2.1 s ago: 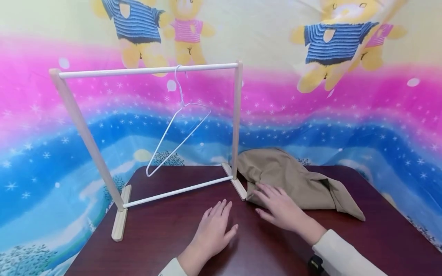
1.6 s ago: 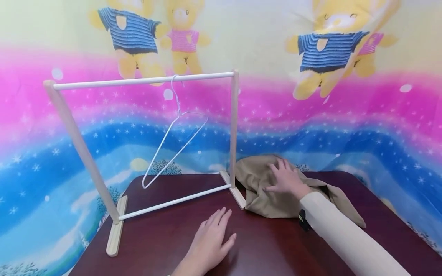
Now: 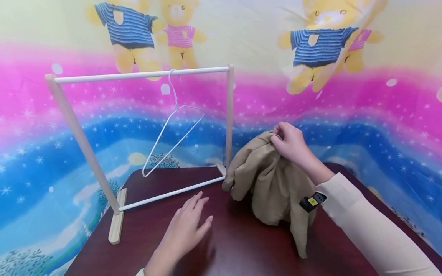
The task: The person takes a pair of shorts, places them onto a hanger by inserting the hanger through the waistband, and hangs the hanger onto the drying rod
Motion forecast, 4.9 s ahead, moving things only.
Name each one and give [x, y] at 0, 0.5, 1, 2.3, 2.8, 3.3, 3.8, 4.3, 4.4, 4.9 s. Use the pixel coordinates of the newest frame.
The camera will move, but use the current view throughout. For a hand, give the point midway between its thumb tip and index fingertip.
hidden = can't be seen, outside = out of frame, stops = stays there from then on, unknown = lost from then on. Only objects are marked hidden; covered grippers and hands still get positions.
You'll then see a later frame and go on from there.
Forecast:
khaki drawstring shorts: [275, 182] [260, 181] [256, 209] [257, 208] [261, 202] [274, 199] [285, 212] [280, 211] [278, 212] [270, 199]
left hand: [211, 208] [204, 203] [204, 205] [211, 206] [209, 195] [226, 177] [250, 186] [243, 186] [243, 188] [226, 188]
right hand: [278, 136] [266, 130] [252, 173] [254, 186] [261, 186] [262, 176] [247, 184] [253, 182] [253, 180] [269, 163]

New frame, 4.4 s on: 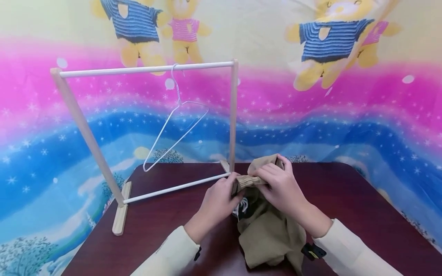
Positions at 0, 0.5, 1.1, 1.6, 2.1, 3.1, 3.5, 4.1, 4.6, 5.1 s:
khaki drawstring shorts: [269, 222] [268, 211] [270, 208] [266, 207] [271, 192] [268, 159] [263, 191] [257, 196] [257, 198] [251, 203]
left hand: [245, 186] [229, 186] [218, 169] [226, 166] [221, 148] [234, 148] [224, 183] [216, 197] [213, 190] [205, 191]
right hand: [256, 179] [272, 162] [285, 162] [295, 157] [296, 124] [319, 128] [305, 172] [299, 190] [306, 176] [292, 187]

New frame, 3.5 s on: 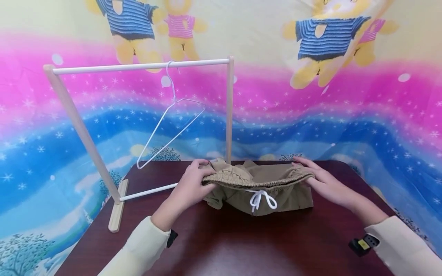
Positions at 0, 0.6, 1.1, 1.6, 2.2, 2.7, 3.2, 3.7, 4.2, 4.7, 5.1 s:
khaki drawstring shorts: [258, 189] [253, 194] [252, 195] [247, 201] stops
left hand: [220, 181] [212, 195] [208, 188] [201, 189] [199, 166] [192, 141] [171, 114] [164, 113] [167, 104] [174, 103] [170, 95]
right hand: [300, 170] [293, 188] [301, 174] [287, 185] [287, 185] [289, 185] [286, 190] [287, 192] [286, 192] [287, 193] [287, 196]

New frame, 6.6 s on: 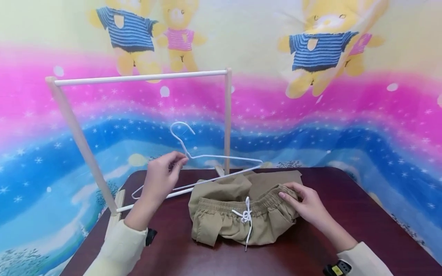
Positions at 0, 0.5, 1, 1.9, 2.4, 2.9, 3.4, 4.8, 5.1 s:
white wire hanger: [197, 170] [204, 179] [206, 181] [224, 182] [232, 183] [241, 182] [257, 175] [258, 174] [258, 171]
left hand: [188, 159] [198, 170] [200, 172] [226, 172] [234, 174] [227, 174] [201, 176] [205, 195] [198, 185]
right hand: [282, 192] [282, 186] [279, 186] [266, 183] [267, 183] [275, 181] [291, 178] stops

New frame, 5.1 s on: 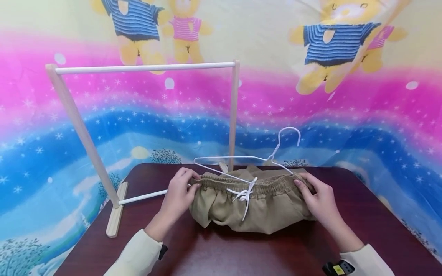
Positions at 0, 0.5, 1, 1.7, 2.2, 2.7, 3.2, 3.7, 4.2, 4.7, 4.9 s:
khaki drawstring shorts: [251, 202] [252, 201] [252, 204] [252, 208] [253, 209] [255, 212] [256, 213] [254, 215] stops
white wire hanger: [264, 170] [263, 174] [263, 181] [260, 186] [261, 188] [259, 191] [255, 194] [250, 194] [243, 191] stops
left hand: [201, 183] [196, 179] [197, 183] [200, 191] [201, 194] [213, 191] [225, 189] [220, 190] [211, 190] stops
right hand: [298, 181] [298, 185] [297, 191] [296, 192] [300, 192] [296, 193] [290, 194] [285, 195] [293, 200] [296, 200] [298, 197]

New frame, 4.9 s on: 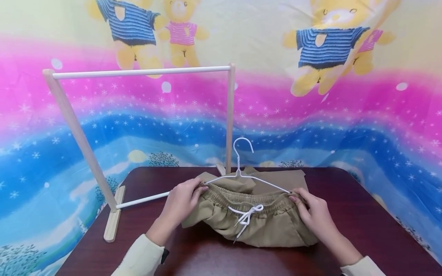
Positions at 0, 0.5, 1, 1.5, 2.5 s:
khaki drawstring shorts: [249, 214] [249, 205] [248, 202] [249, 204] [248, 209]
white wire hanger: [238, 189] [247, 180] [247, 175] [247, 180] [247, 184]
left hand: [207, 189] [196, 185] [192, 179] [196, 183] [207, 190]
right hand: [294, 197] [305, 187] [306, 186] [306, 188] [307, 190]

